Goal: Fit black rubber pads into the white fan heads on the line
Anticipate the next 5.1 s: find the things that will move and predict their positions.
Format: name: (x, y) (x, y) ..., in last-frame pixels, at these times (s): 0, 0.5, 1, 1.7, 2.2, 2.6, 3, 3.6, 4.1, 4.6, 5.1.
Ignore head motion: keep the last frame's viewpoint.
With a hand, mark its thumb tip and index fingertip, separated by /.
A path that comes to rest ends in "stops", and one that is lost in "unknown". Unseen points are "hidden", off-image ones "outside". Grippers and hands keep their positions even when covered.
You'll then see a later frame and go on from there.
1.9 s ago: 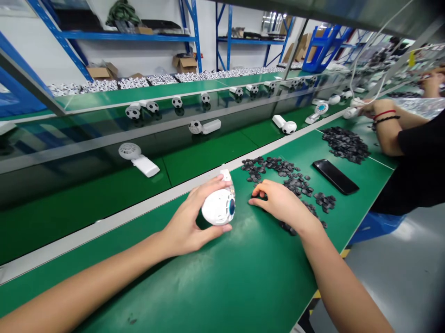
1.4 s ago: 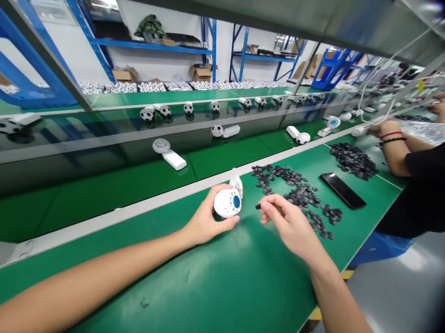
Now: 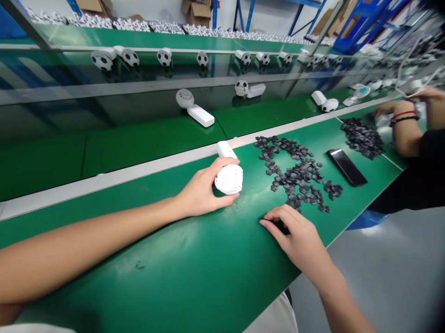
white handheld fan: (228, 174) (230, 177) (231, 180) (231, 183) (224, 179) (233, 166) (229, 165) (230, 161) (224, 168) (227, 164) (227, 155)
black rubber pad: (255, 246) (261, 225) (245, 204) (237, 202) hidden hidden hidden hidden hidden hidden hidden
black rubber pad: hidden hidden hidden hidden hidden (267, 180) (240, 196) (236, 191) hidden hidden hidden
black rubber pad: hidden hidden hidden hidden hidden hidden hidden hidden hidden (254, 160) (241, 170)
left hand: (235, 196)/(239, 166) (235, 199)/(239, 169) (236, 203)/(243, 172) (249, 217)/(242, 175) (239, 200)/(239, 177) (237, 204)/(242, 177) (233, 201)/(241, 180) (244, 202)/(240, 181) (234, 184)/(233, 181) (236, 194)/(228, 146) (235, 189)/(235, 162)
right hand: (265, 229)/(264, 229) (266, 230)/(258, 222) (251, 207)/(247, 208) (236, 201)/(247, 211) (271, 174)/(268, 171) (269, 176)/(264, 182) (241, 202)/(243, 205) (232, 193)/(240, 203) (263, 159)/(261, 157) (257, 159)/(255, 161) (249, 176)/(241, 173)

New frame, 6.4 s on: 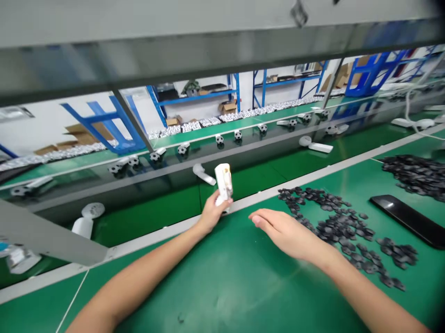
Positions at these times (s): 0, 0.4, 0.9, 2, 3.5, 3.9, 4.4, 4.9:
white handheld fan: (224, 186) (215, 186) (259, 179) stops
white handheld fan: (203, 174) (203, 174) hidden (238, 244) (235, 256) (236, 260) (235, 253) (212, 276)
left hand: (233, 199)/(230, 195) (187, 189)/(182, 188) unknown
right hand: (255, 217)/(255, 230) (273, 216)/(269, 215) (288, 201)/(283, 204) (260, 236)/(263, 237) (268, 229)/(266, 231) (315, 240)/(326, 215) (308, 214)/(319, 225) (258, 215)/(261, 224)

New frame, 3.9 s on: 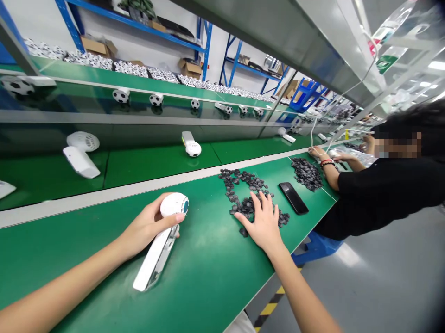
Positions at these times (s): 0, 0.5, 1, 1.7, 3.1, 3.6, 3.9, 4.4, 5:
white handheld fan: (165, 235) (166, 228) (130, 254) (132, 260) (175, 234) (148, 231) (158, 226) (155, 213) (168, 217)
black rubber pad: hidden hidden hidden hidden hidden hidden hidden (169, 222) (159, 245)
left hand: (185, 215)/(182, 202) (177, 212)/(172, 199) (135, 235)/(135, 221) (120, 231)/(126, 224) (177, 263)/(155, 219) (146, 233)/(145, 227) (155, 248)/(139, 211) (152, 239)/(142, 208) (173, 256)/(154, 213)
right hand: (238, 214)/(251, 195) (238, 193)/(244, 203) (194, 191)/(196, 201) (176, 228)/(172, 231) (155, 260)/(175, 259) (189, 201)/(187, 206) (177, 223)/(179, 219) (169, 223)/(168, 226) (158, 248)/(165, 250)

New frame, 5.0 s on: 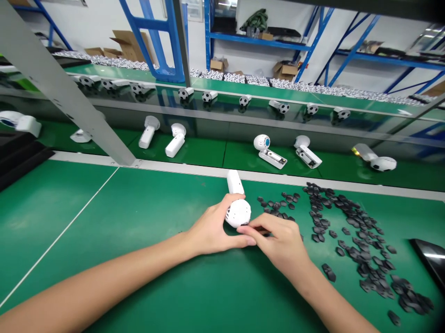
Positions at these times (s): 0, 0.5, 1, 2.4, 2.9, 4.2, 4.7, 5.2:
white handheld fan: (237, 204) (243, 206) (240, 205) (241, 196) (233, 187) (239, 156) (268, 133) (268, 133)
white handheld fan: (82, 135) (82, 135) (82, 135) (82, 135) (82, 135) (82, 135) (168, 132) (203, 131)
black rubber pad: hidden hidden hidden (263, 221) (256, 211) hidden hidden hidden
left hand: (253, 242)/(244, 197) (247, 229)/(244, 200) (243, 220)/(240, 197) (240, 213)/(240, 205) (241, 218)/(239, 198) (233, 175)/(230, 173) (211, 133)/(203, 128) (220, 132)/(214, 128)
right hand: (244, 228)/(248, 232) (260, 212)/(254, 215) (263, 198)/(259, 203) (264, 217)/(264, 218) (260, 210)/(255, 213) (280, 198)/(267, 207) (262, 229)/(266, 225) (269, 221)/(267, 226)

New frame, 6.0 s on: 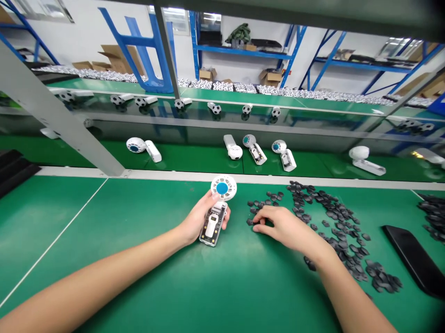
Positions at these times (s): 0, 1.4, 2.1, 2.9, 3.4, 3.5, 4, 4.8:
white handheld fan: (218, 209) (211, 214) (202, 226) (217, 216) (221, 219) (222, 219) (237, 210) (232, 201)
black rubber pad: (252, 223) (237, 215) hidden hidden hidden hidden hidden hidden
black rubber pad: hidden hidden (250, 221) (248, 213) (246, 212) (247, 214) (246, 223) (239, 213)
left hand: (222, 192)/(226, 202) (244, 218)/(234, 197) (236, 209)/(230, 198) (235, 208)/(231, 194) (236, 220)/(234, 200) (235, 221)/(235, 200) (246, 236)/(239, 197) (249, 219)/(241, 203)
right hand: (254, 226)/(254, 226) (242, 215)/(241, 221) (255, 219)/(250, 218) (249, 215)/(244, 219) (252, 215)/(243, 215) (249, 217)/(245, 221) (245, 226)/(246, 236) (261, 209)/(253, 221)

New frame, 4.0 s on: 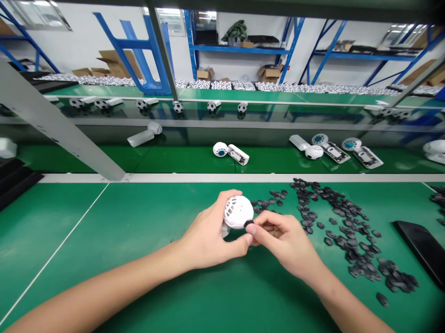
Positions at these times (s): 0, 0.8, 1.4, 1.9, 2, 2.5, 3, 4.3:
white handheld fan: (238, 214) (236, 207) (227, 194) (229, 204) (232, 205) (236, 207) (235, 207) (233, 195)
black rubber pad: (249, 224) (242, 214) (236, 205) hidden hidden hidden hidden hidden
left hand: (250, 238)/(241, 197) (252, 220)/(243, 203) (243, 212)/(232, 181) (237, 221)/(231, 191) (237, 225)/(235, 194) (255, 240)/(241, 199) (250, 235)/(240, 201) (237, 226)/(240, 205)
right hand: (248, 227)/(250, 237) (265, 209)/(256, 222) (259, 221)/(255, 223) (249, 223)/(245, 223) (247, 225)/(246, 227) (242, 226)/(253, 234) (248, 221)/(247, 221) (243, 220)/(242, 223)

